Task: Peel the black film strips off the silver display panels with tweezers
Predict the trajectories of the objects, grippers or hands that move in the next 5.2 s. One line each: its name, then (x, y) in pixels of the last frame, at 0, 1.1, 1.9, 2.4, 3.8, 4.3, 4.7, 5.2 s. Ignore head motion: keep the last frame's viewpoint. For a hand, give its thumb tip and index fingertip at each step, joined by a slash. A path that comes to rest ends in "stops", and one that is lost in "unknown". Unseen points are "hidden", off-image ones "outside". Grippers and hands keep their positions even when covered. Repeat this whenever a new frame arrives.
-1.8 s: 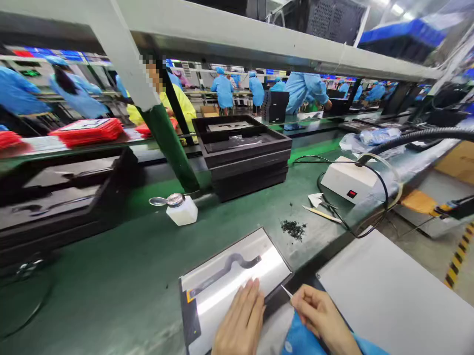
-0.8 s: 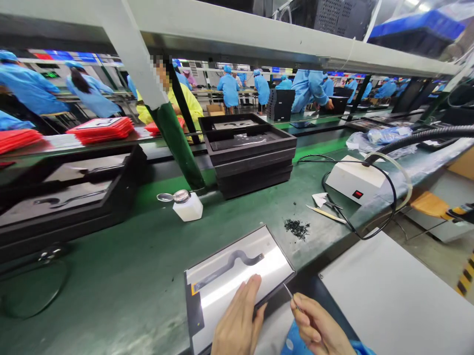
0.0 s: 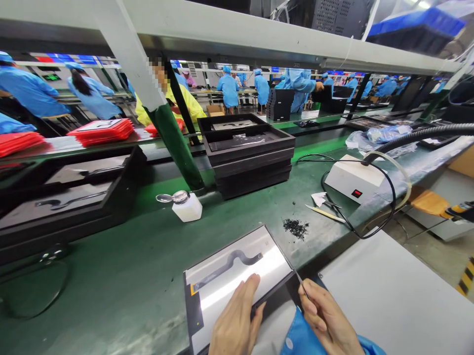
metal tweezers: (302, 285) (312, 263) (308, 287) (304, 289) (300, 287) (300, 288) (300, 288) (304, 283)
left hand: (256, 301)/(259, 277) (292, 235)/(291, 247) (267, 291)/(275, 271) stops
right hand: (303, 281)/(300, 297) (308, 266)/(305, 269) (306, 291)/(301, 292) (304, 291)/(298, 292) (298, 283)/(304, 298) (298, 284)/(299, 298) (299, 285)/(300, 298) (303, 280)/(302, 294)

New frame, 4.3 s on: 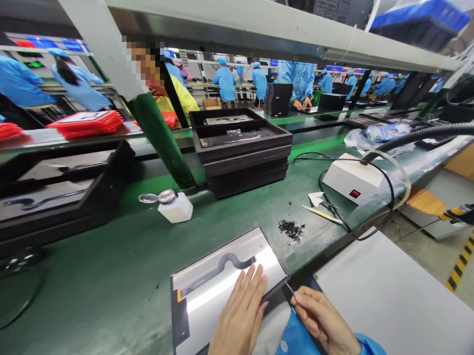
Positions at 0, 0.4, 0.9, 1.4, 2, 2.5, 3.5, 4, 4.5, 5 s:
metal tweezers: (294, 294) (294, 294) (299, 289) (299, 295) (295, 294) (294, 296) (300, 292) (301, 290) (304, 287) (307, 284)
right hand: (293, 290)/(293, 305) (294, 291)/(294, 305) (297, 286)/(296, 300) (296, 296)/(294, 302) (292, 292)/(297, 311) (296, 292)/(293, 306) (302, 290)/(297, 303) (303, 288)/(298, 302) (308, 284)/(302, 297) (310, 281)/(308, 297)

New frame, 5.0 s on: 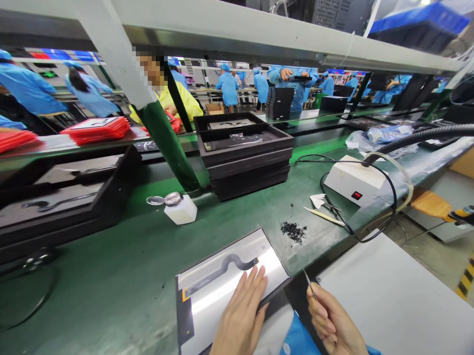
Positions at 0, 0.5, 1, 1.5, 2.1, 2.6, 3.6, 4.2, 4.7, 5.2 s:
metal tweezers: (310, 285) (320, 278) (316, 262) (310, 259) (303, 293) (297, 294) (291, 294) (295, 295) (293, 294) (289, 296)
left hand: (260, 299)/(271, 275) (260, 300)/(270, 276) (263, 297)/(269, 275) (292, 242)/(294, 246) (282, 238)/(291, 237) (266, 291)/(269, 265) (263, 297)/(268, 268) stops
right hand: (312, 282)/(310, 299) (323, 276)/(319, 289) (316, 263)/(316, 276) (310, 259)/(307, 261) (301, 294)/(298, 296) (297, 296)/(292, 300) (289, 291)/(293, 309) (293, 297)/(291, 304) (295, 297)/(292, 304) (287, 293)/(291, 310)

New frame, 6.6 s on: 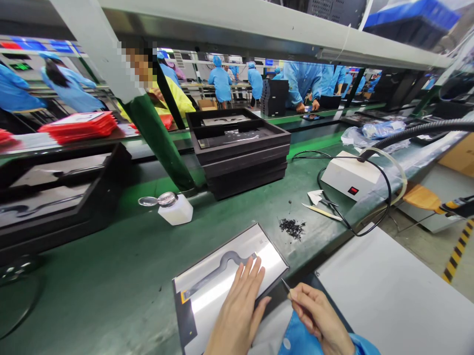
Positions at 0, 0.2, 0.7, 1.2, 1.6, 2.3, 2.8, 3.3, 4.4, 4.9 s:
metal tweezers: (290, 291) (290, 292) (290, 294) (289, 301) (288, 306) (287, 316) (297, 302) (309, 282) (343, 255) (289, 297)
right hand: (288, 287)/(296, 305) (288, 287)/(298, 306) (287, 291)/(297, 309) (287, 297)/(297, 316) (288, 303)/(296, 321) (287, 314)/(296, 330) (298, 300)/(305, 320) (308, 279)/(311, 298) (342, 256)/(341, 270) (287, 301)/(287, 308)

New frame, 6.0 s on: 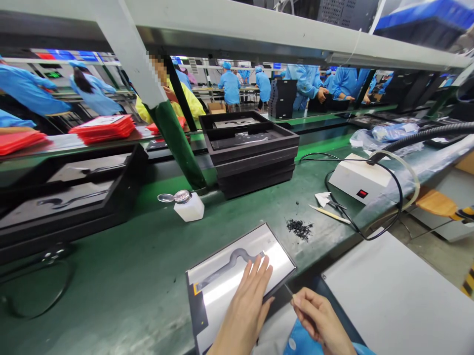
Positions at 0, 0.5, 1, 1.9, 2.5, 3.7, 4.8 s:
metal tweezers: (293, 296) (295, 295) (297, 293) (322, 244) (317, 245) (300, 288) (292, 289)
left hand: (267, 291)/(274, 265) (262, 291)/(273, 264) (259, 293)/(267, 261) (272, 286)/(273, 255) (297, 232)/(300, 232) (261, 302)/(265, 269) (255, 297)/(261, 270)
right hand: (292, 292)/(299, 312) (295, 292)/(301, 313) (298, 291)/(303, 312) (319, 240)/(321, 249) (315, 243)/(312, 246) (297, 291)/(294, 294) (291, 286)/(298, 303)

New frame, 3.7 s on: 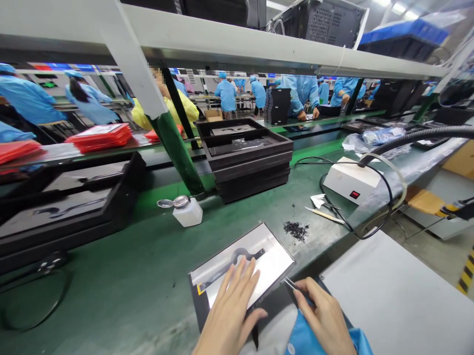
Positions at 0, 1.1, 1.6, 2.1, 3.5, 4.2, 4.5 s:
metal tweezers: (298, 288) (289, 289) (295, 286) (304, 282) (328, 263) (340, 251) (357, 242)
right hand: (295, 291)/(292, 295) (288, 286)/(296, 303) (295, 282)/(299, 297) (303, 276)/(305, 292) (324, 259)/(330, 275) (337, 248)/(343, 264) (353, 239)/(360, 254)

